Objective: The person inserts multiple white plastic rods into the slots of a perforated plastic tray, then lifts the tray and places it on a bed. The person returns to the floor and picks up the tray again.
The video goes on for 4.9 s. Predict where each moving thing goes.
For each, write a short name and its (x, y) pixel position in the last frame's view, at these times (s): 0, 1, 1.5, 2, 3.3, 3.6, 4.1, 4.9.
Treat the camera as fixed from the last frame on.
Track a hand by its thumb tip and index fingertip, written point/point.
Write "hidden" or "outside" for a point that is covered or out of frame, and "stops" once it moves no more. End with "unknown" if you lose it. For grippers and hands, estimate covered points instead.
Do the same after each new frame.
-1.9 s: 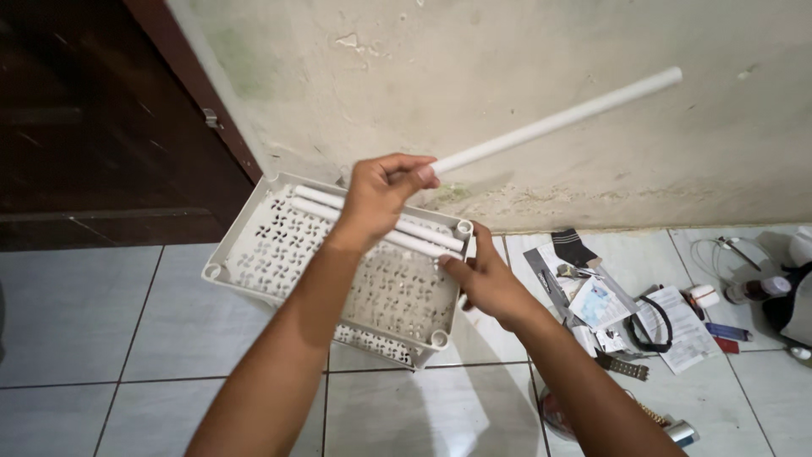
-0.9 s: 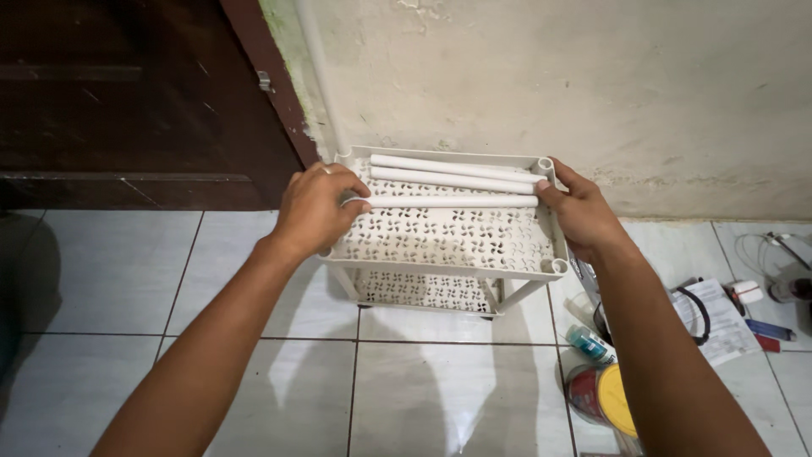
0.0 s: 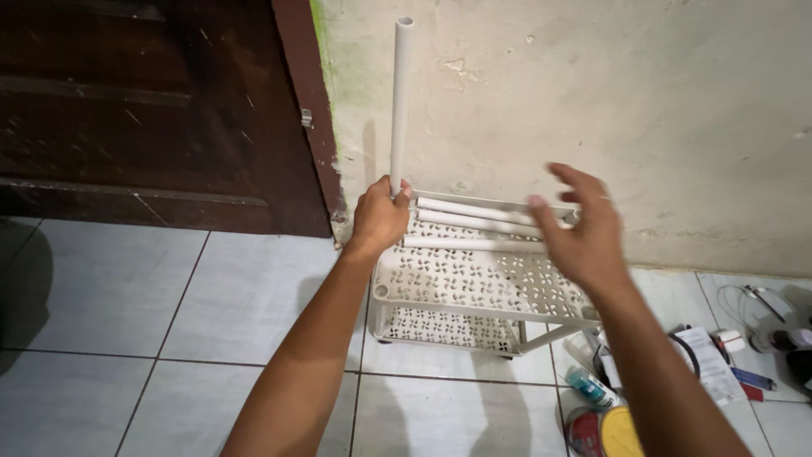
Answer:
white perforated plastic rack: (480, 270) (499, 279) (497, 283) (494, 285) (488, 281) (491, 281) (487, 283) (486, 288)
white plastic rod: (400, 112) (406, 124) (404, 125) (405, 133) (395, 116) (410, 114) (391, 125) (388, 119)
left hand: (408, 188)/(402, 190) (415, 204)/(410, 203) (418, 208)/(410, 208) (421, 209)/(413, 208) (382, 110)/(404, 166) (396, 134)/(408, 167) (385, 139)/(405, 173) (388, 138)/(411, 156)
right hand: (532, 201)/(553, 166) (385, 119)/(394, 152) (390, 122)/(393, 159) (396, 130)/(396, 163) (415, 231)/(441, 209) stops

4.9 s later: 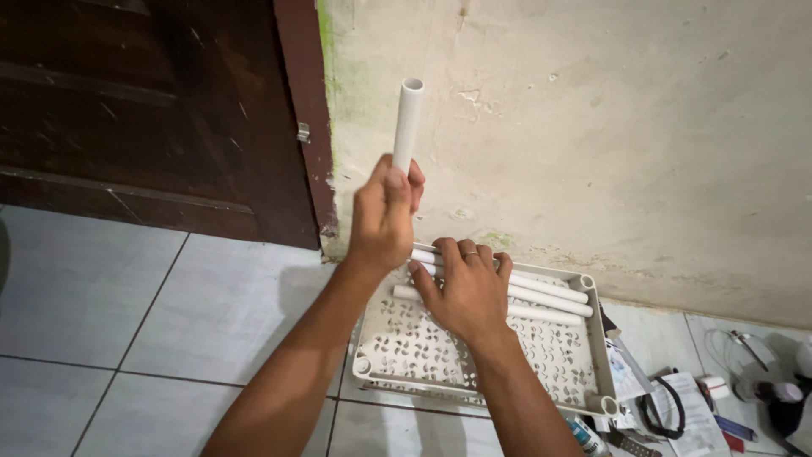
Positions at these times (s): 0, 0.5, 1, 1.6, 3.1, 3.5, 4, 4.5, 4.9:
white perforated plastic rack: (485, 335) (481, 337) (481, 333) (480, 337) (492, 317) (497, 332) (504, 334) (499, 346) (500, 339)
white plastic rod: (401, 168) (402, 172) (391, 169) (413, 169) (419, 177) (412, 186) (421, 188) (435, 207) (430, 193)
left hand: (393, 172)/(416, 189) (385, 103)/(416, 151) (378, 110)/(406, 151) (410, 227)/(395, 245) (414, 248)/(407, 246) (410, 252)/(402, 250) (415, 257)/(404, 246) (425, 271)/(414, 262) (425, 258)/(418, 249)
right hand: (415, 266)/(438, 246) (408, 267)/(435, 249) (409, 268)/(435, 247) (420, 247)/(445, 212) (380, 164)/(383, 205) (377, 171)/(385, 215) (386, 173)/(388, 211) (404, 189)/(397, 227) (387, 194)/(396, 194)

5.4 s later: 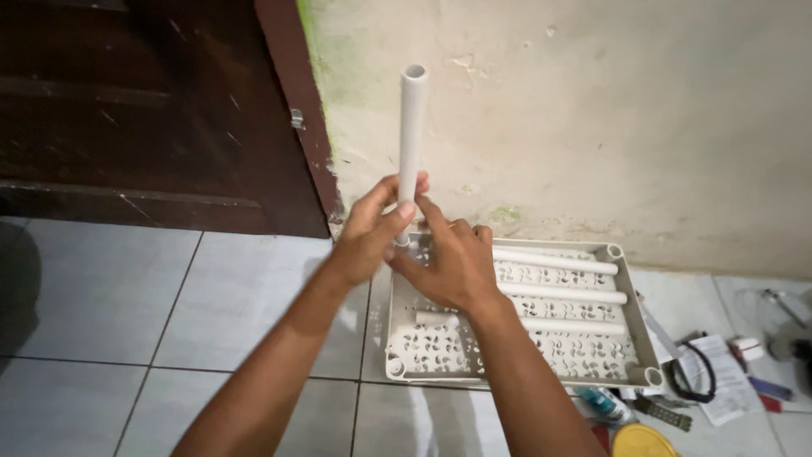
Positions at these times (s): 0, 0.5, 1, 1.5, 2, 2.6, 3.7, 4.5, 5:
white plastic rod: (410, 159) (385, 166) (384, 159) (395, 160) (402, 162) (424, 189) (411, 182) (406, 155) (412, 163)
left hand: (406, 209)/(419, 187) (414, 194)/(417, 218) (416, 195)/(415, 218) (419, 197)/(420, 216) (426, 222)/(428, 212) (435, 252)/(426, 250) (428, 246)/(430, 236) (398, 170)/(415, 218) (406, 178)/(414, 222)
right hand: (399, 255)/(423, 212) (404, 258)/(417, 241) (407, 257)/(417, 250) (405, 256)/(417, 248) (437, 222)/(446, 191) (392, 175)/(399, 224) (380, 234)/(416, 167) (389, 324)/(416, 246) (388, 323)/(402, 265)

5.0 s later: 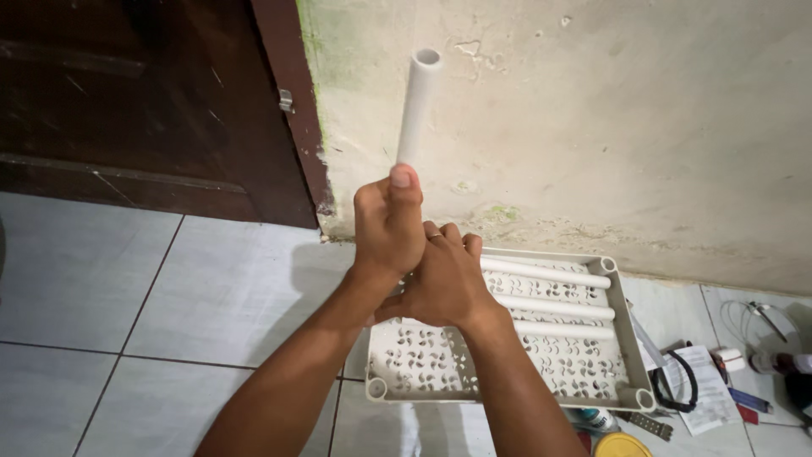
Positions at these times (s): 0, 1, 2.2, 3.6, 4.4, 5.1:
white perforated plastic rack: (505, 330) (504, 332) (493, 344) (475, 323) (474, 285) (450, 237)
white plastic rod: (527, 329) (527, 329) (527, 329) (527, 329) (527, 329) (469, 237)
white plastic rod: (409, 155) (415, 110) (485, 180) (502, 294) (504, 248) (467, 218)
left hand: (401, 172)/(407, 219) (399, 152)/(420, 198) (392, 239)/(408, 253) (417, 227)/(403, 206) (387, 242)/(386, 211) (364, 193)/(363, 167)
right hand: (373, 326)/(392, 263) (370, 329)/(387, 249) (556, 239)/(547, 213) (503, 329)/(515, 279) (518, 307)/(541, 246) (500, 254)/(507, 208)

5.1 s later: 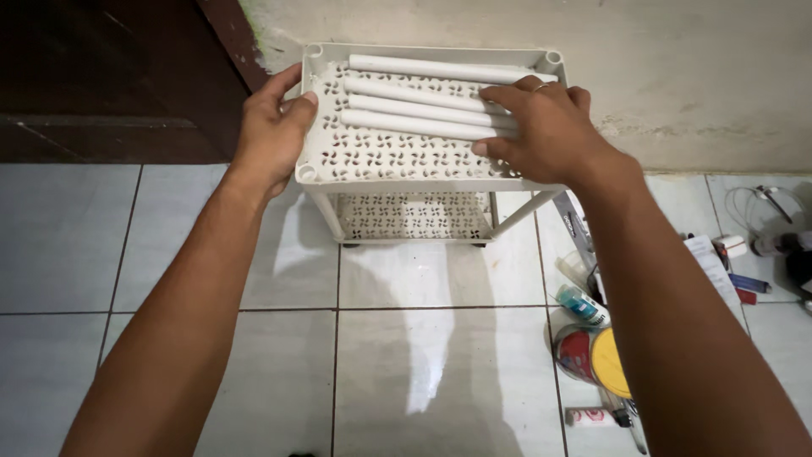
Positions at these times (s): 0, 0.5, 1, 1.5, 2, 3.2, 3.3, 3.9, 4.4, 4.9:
white perforated plastic rack: (425, 142) (427, 141) (409, 162) stops
white plastic rod: (438, 128) (435, 116) (433, 101) (407, 92) hidden hidden hidden hidden hidden hidden
white plastic rod: (439, 112) (429, 106) (435, 97) (429, 89) (453, 117) (733, 115) outside hidden hidden hidden
white plastic rod: (439, 98) (436, 111) (436, 120) (430, 93) (484, 50) (746, 81) outside hidden hidden hidden
white plastic rod: (450, 70) (450, 70) (441, 84) (432, 83) (530, 57) outside outside hidden hidden hidden
left hand: (314, 97)/(310, 67) (319, 96)/(310, 72) (309, 86)/(285, 58) (343, 58)/outside (502, 130)/(516, 101) outside/(806, 105) outside unknown
right hand: (481, 151)/(486, 95) (485, 139)/(473, 103) (492, 132)/(477, 94) (510, 109)/(488, 76) (479, 197)/(463, 183) (727, 248)/(669, 248) outside/(755, 248) unknown

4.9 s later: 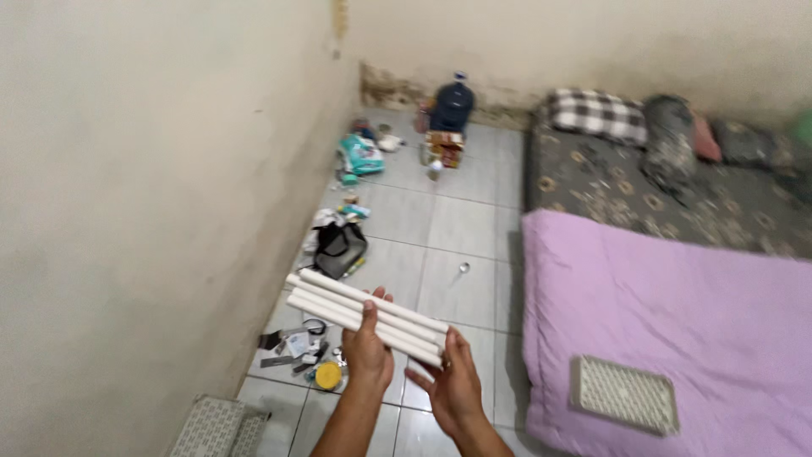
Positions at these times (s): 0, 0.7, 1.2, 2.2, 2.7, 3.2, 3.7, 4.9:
white plastic rod: (363, 330) (668, 376) (743, 384) (731, 334) (733, 349) (676, 382) (643, 385) (648, 383)
white plastic rod: (367, 324) (665, 368) (738, 377) (728, 329) (729, 343) (676, 375) (643, 379) hidden
white plastic rod: (363, 311) (662, 354) (739, 366) (730, 322) (729, 338) (674, 371) (642, 376) hidden
white plastic rod: (374, 301) (674, 347) (741, 357) (729, 316) (730, 335) (672, 368) (644, 375) (640, 367)
left hand: (370, 304)/(367, 293) (658, 338)/(653, 323) (673, 304)/(675, 309) (670, 280)/(675, 285) (678, 307)/(684, 314) (633, 351)/(637, 357) (604, 360)/(603, 364) (621, 366)/(608, 352)
right hand: (456, 334)/(440, 327) (761, 392)/(732, 388) outside/(806, 398) (810, 340)/(787, 336) (786, 345)/(775, 352) (710, 368)/(702, 373) (673, 378)/(674, 374) (671, 380)/(673, 371)

